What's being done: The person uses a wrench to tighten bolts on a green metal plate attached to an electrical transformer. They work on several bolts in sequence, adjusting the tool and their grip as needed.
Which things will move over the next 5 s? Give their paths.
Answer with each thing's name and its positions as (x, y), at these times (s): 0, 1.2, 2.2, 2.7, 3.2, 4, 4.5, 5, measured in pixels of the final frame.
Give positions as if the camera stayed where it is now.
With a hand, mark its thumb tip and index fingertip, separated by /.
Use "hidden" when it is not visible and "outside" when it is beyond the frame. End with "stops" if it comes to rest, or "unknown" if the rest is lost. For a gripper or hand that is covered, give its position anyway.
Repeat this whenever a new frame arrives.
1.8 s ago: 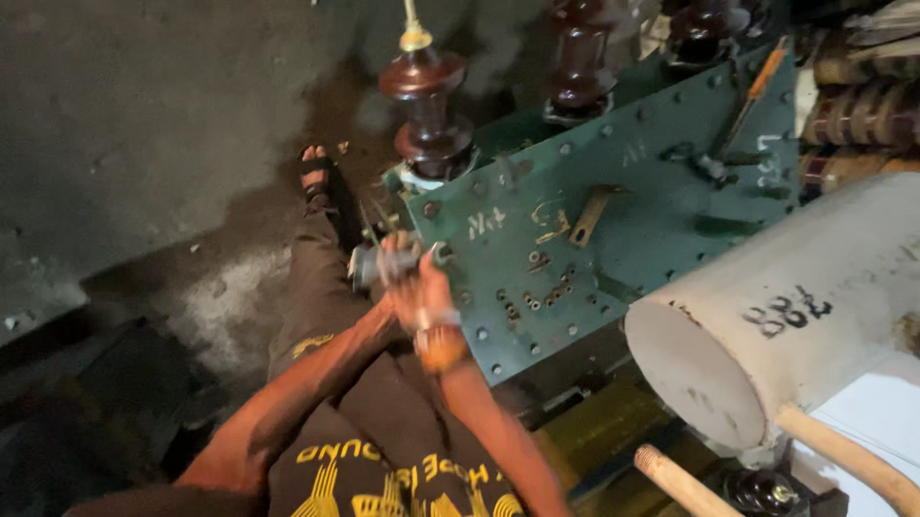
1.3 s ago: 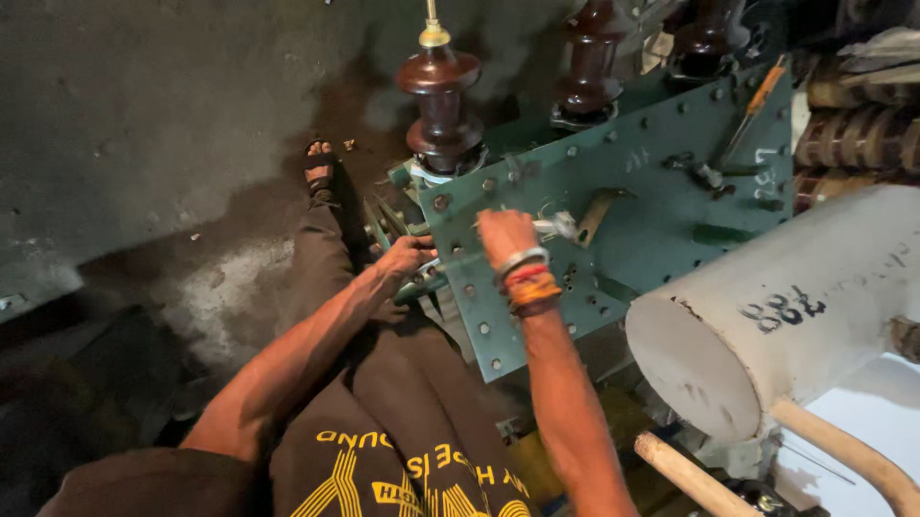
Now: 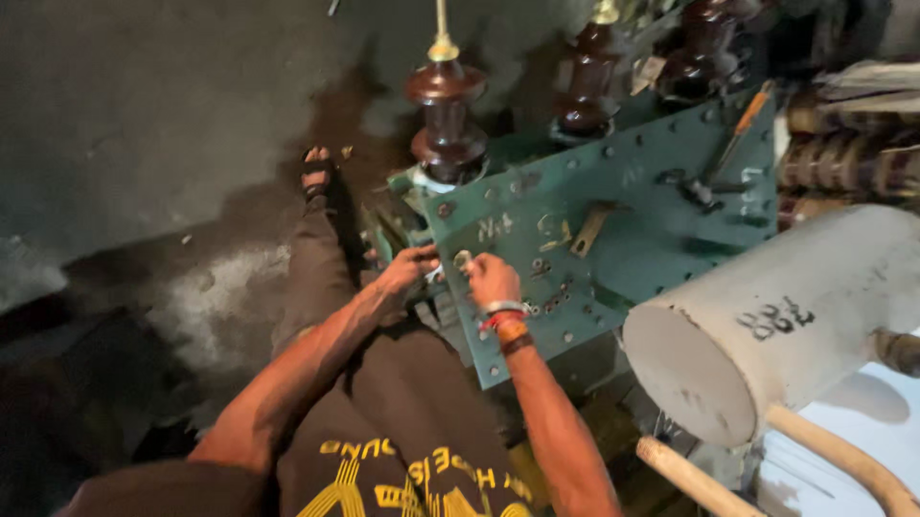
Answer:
silver open-ended wrench: (476, 269) (503, 231) (501, 258) (422, 279) (516, 271) (482, 229) (498, 245) (419, 246)
left hand: (440, 261)/(452, 245) (437, 264)/(451, 255) (436, 269)/(450, 255) (437, 260)/(445, 248) (438, 262)/(449, 252) (439, 261)/(449, 248) (438, 263)/(446, 248) (413, 246)/(418, 228)
right hand: (470, 264)/(474, 266) (488, 244)/(476, 243) (468, 258)/(478, 257) (439, 264)/(429, 265) (496, 264)/(499, 257) (469, 240)/(464, 240) (471, 257)/(499, 242) (433, 267)/(422, 264)

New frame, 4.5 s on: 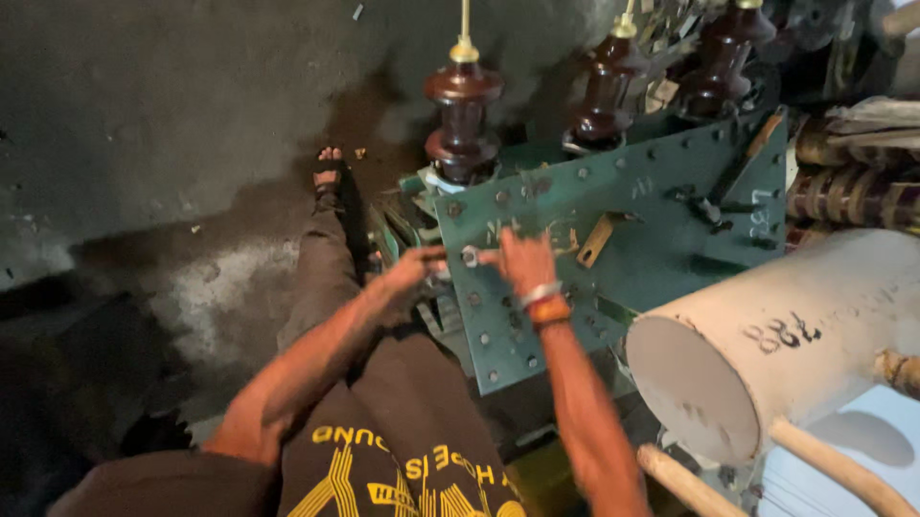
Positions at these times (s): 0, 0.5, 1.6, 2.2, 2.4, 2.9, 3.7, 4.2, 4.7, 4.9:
silver open-ended wrench: (506, 256) (428, 251) (484, 242) (505, 265) (467, 302) (470, 289) (483, 245) (491, 292) (426, 273) (482, 291)
steel spanner: (436, 276) hidden (431, 283) (434, 288) (431, 308) (426, 290) (433, 284) (434, 280) (431, 285) (429, 287)
left hand: (445, 270)/(454, 257) (422, 251)/(428, 234) (448, 269)/(456, 264) (446, 273)/(445, 259) (442, 274)/(443, 268) (437, 258)/(444, 267) (447, 267)/(454, 260) (449, 266)/(458, 256) (437, 267)/(443, 253) (445, 271)/(451, 261)
right hand: (478, 265)/(507, 253) (440, 273)/(429, 269) (475, 235)/(476, 238) (496, 258)/(507, 256) (469, 288)/(459, 298) (472, 290)/(470, 279) (477, 224)/(479, 220) (488, 284)/(494, 298) (427, 263)/(415, 266) (480, 292)/(479, 283)

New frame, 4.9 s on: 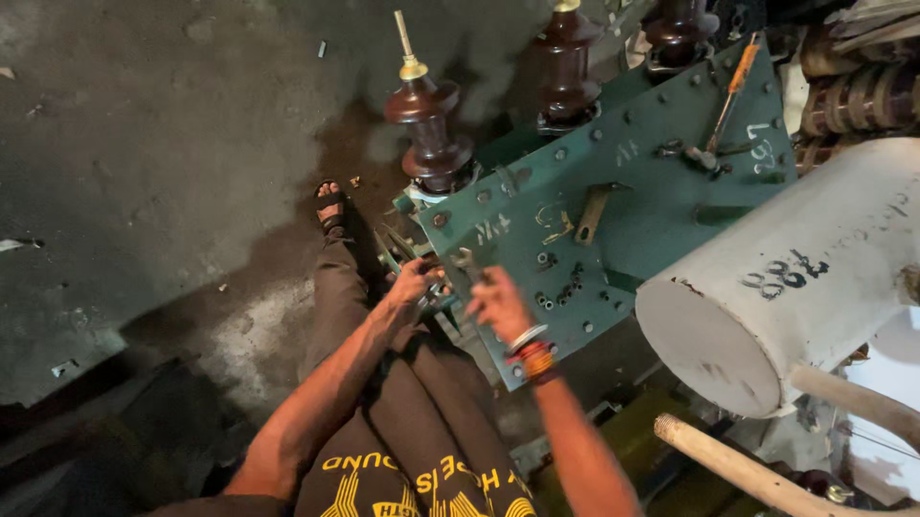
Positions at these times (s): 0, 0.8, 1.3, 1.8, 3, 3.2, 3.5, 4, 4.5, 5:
silver open-ended wrench: (479, 286) (488, 240) (485, 233) (495, 245) (519, 253) (495, 248) (481, 239) (496, 271) (392, 175) (517, 244)
right hand: (477, 288)/(475, 279) (494, 235)/(480, 225) (491, 232)/(477, 229) (494, 240)/(497, 233) (517, 256)/(508, 245) (497, 241)/(490, 241) (476, 232)/(474, 222) (493, 272)/(510, 279) (399, 166)/(389, 162) (512, 246)/(513, 243)

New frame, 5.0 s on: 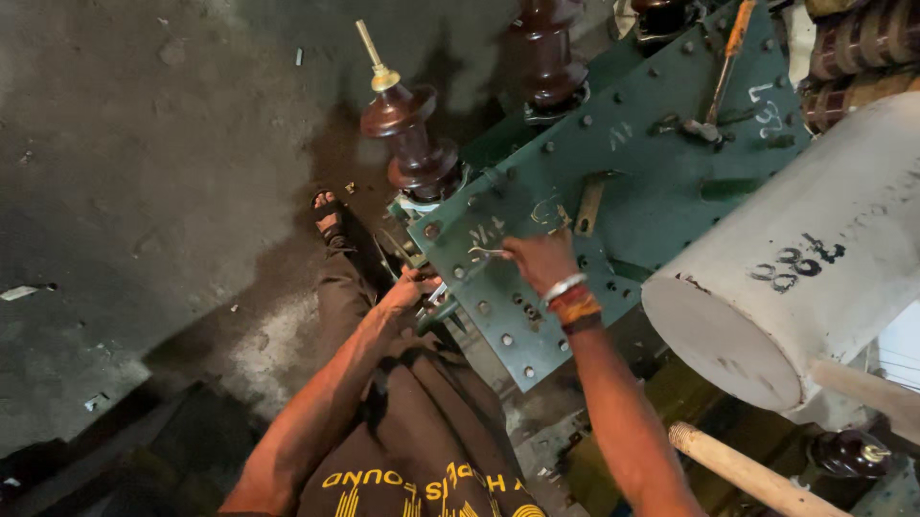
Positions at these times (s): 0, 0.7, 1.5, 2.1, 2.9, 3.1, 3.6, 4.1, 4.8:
silver open-ended wrench: (510, 251) (488, 285) (451, 291) (490, 253) (484, 304) (441, 304) (477, 289) (490, 254) (492, 261)
steel spanner: (433, 297) (436, 291) (428, 311) (428, 311) (442, 319) (440, 315) (433, 306) (429, 312) (425, 306)
left hand: (440, 281)/(446, 278) (444, 277)/(444, 276) (441, 277)/(444, 274) (442, 281)/(446, 276) (441, 287)/(445, 285) (425, 282)/(428, 286) (436, 284)/(444, 272) (441, 282)/(443, 270) (440, 282)/(448, 277)
right hand: (506, 254)/(507, 250) (483, 285)/(492, 300) (445, 310)/(436, 302) (487, 252)/(485, 244) (481, 290)/(485, 294) (435, 289)/(421, 298) (473, 289)/(469, 284) (488, 251)/(493, 237) (489, 261)/(504, 251)

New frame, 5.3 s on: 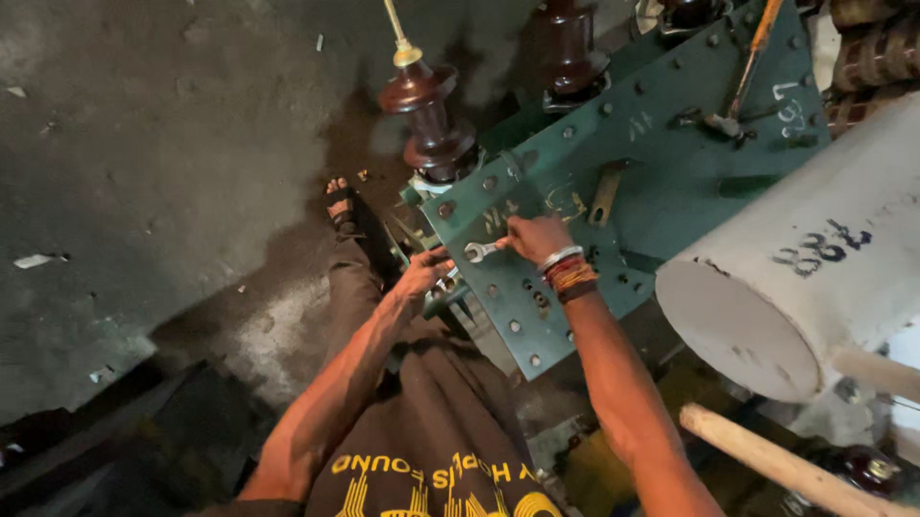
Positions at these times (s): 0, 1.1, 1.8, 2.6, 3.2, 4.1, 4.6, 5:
silver open-ended wrench: (503, 244) (491, 277) (501, 263) (495, 277) (489, 278) (424, 257) (501, 284) (505, 248)
left hand: (452, 264)/(458, 252) (450, 252)/(458, 251) (453, 253)/(458, 246) (438, 269)/(441, 252) (449, 264)/(457, 248) (429, 281)/(412, 237) (442, 283)/(449, 256) (445, 283)/(453, 256)
right hand: (502, 239)/(511, 230) (490, 279)/(496, 287) (500, 265)/(515, 265) (493, 279)/(504, 294) (487, 280)/(497, 297) (400, 290)/(389, 280) (515, 294)/(507, 303) (514, 243)/(523, 243)

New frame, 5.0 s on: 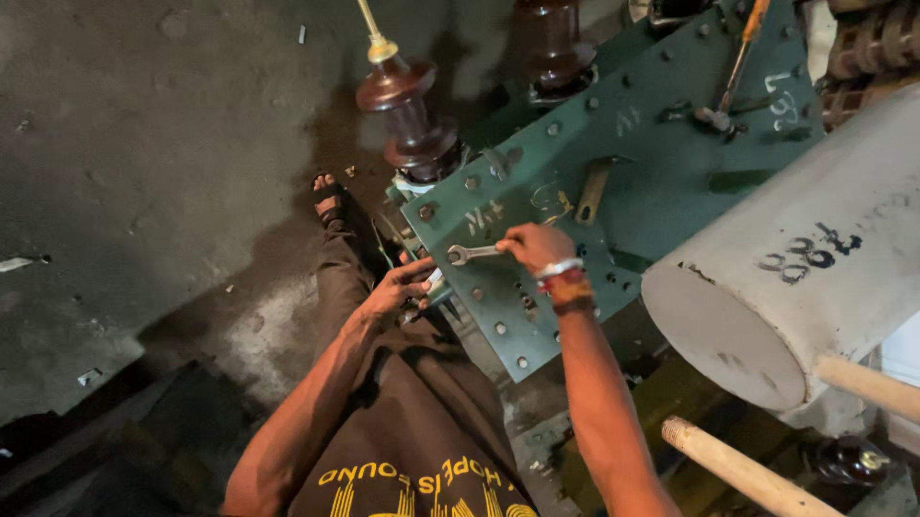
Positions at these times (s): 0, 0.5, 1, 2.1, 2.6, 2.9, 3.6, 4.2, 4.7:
silver open-ended wrench: (490, 251) (458, 292) (471, 297) (416, 280) (429, 279) (412, 282) (440, 291) (445, 283) (426, 275)
steel spanner: (427, 289) (424, 291) (415, 295) hidden (391, 304) (402, 298) (424, 284) (417, 279) hidden
left hand: (429, 289)/(438, 260) (427, 285)/(435, 261) (426, 279)/(436, 268) (420, 264)/(436, 267) (436, 263)/(447, 282) (429, 265)/(442, 282) (438, 266)/(445, 273) (435, 263)/(439, 280) (431, 259)/(436, 284)
right hand: (500, 246)/(509, 245) (451, 300)/(447, 314) (475, 306)/(470, 325) (405, 285)/(383, 292) (420, 284)/(405, 294) (395, 287)/(375, 295) (434, 300)/(416, 314) (450, 293)/(444, 307) (414, 282)/(392, 290)

